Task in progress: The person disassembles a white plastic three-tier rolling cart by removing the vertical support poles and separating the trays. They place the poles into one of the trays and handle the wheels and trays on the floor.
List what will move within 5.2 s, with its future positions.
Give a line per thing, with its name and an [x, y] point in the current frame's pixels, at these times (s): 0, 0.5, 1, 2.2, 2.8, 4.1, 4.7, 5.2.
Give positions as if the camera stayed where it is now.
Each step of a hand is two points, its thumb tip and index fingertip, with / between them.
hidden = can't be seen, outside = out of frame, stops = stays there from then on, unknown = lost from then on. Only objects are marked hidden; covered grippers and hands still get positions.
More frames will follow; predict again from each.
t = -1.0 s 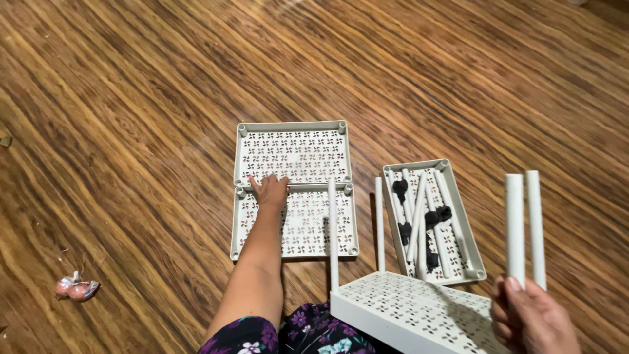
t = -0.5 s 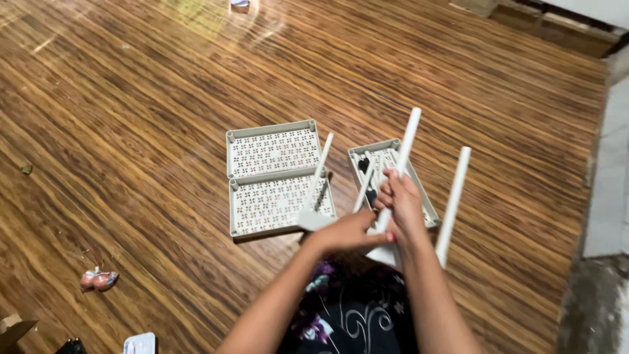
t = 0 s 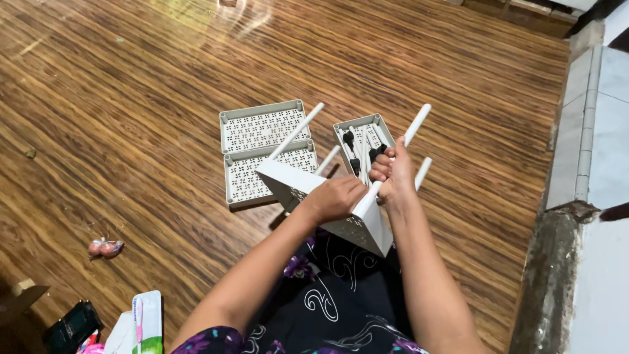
white perforated plastic tray: [322, 205] [327, 208] [362, 209] [342, 158] [315, 151] [315, 168] [303, 185] [300, 167]
white plastic support pole: [397, 155] [401, 160] [387, 123] [335, 237] [431, 172] hidden hidden hidden
white plastic support pole: [296, 132] [291, 135] [322, 141] [404, 173] [378, 121] [376, 170] [349, 177] [381, 207]
white plastic support pole: [323, 164] [327, 161] hidden [393, 180] [372, 170] [383, 182] [387, 191] [380, 152]
white plastic support pole: [415, 185] [421, 191] [455, 171] hidden [347, 213] [341, 218] [338, 221] [362, 204]
left hand: [362, 204]/[362, 192] [370, 202]/[371, 199] [357, 179]/[355, 177] [324, 166]/[310, 151] [311, 148]/[294, 140] [311, 176]/[294, 146] [324, 157]/[320, 141] [294, 142]/[282, 129]
right hand: [407, 137]/[394, 154] [403, 135]/[396, 156] [436, 118]/[419, 132] [317, 207]/[322, 230] [438, 153]/[432, 159] [336, 154]/[346, 148] [328, 166]/[334, 173] [369, 163]/[373, 172]

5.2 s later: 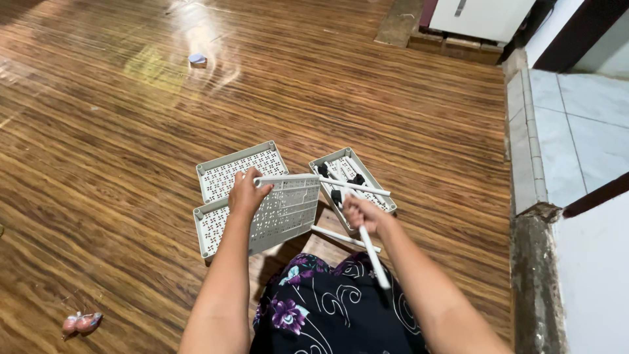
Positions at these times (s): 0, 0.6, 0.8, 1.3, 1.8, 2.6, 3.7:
white perforated plastic tray: [280, 211] [288, 196] [290, 188] [290, 192] [282, 212] [269, 228] [261, 219]
white plastic support pole: [366, 239] [364, 183] [372, 190] [368, 184] hidden hidden hidden
white plastic support pole: [355, 186] [353, 185] [356, 179] [356, 180] [367, 196] [341, 227] [363, 230]
white plastic support pole: [346, 239] [344, 234] [341, 223] [342, 225] [356, 236] [369, 232] [317, 158]
left hand: [272, 188]/[258, 177] [287, 169]/[280, 157] [290, 166]/[284, 153] [287, 170]/[281, 159] [261, 217]/[248, 199] [317, 202]/[315, 174] [256, 172]/[241, 160]
right hand: [348, 198]/[352, 205] [359, 175]/[360, 166] [348, 187]/[346, 177] [349, 180]/[340, 171] [349, 190]/[354, 190] [314, 200]/[322, 211] [359, 217]/[354, 219]

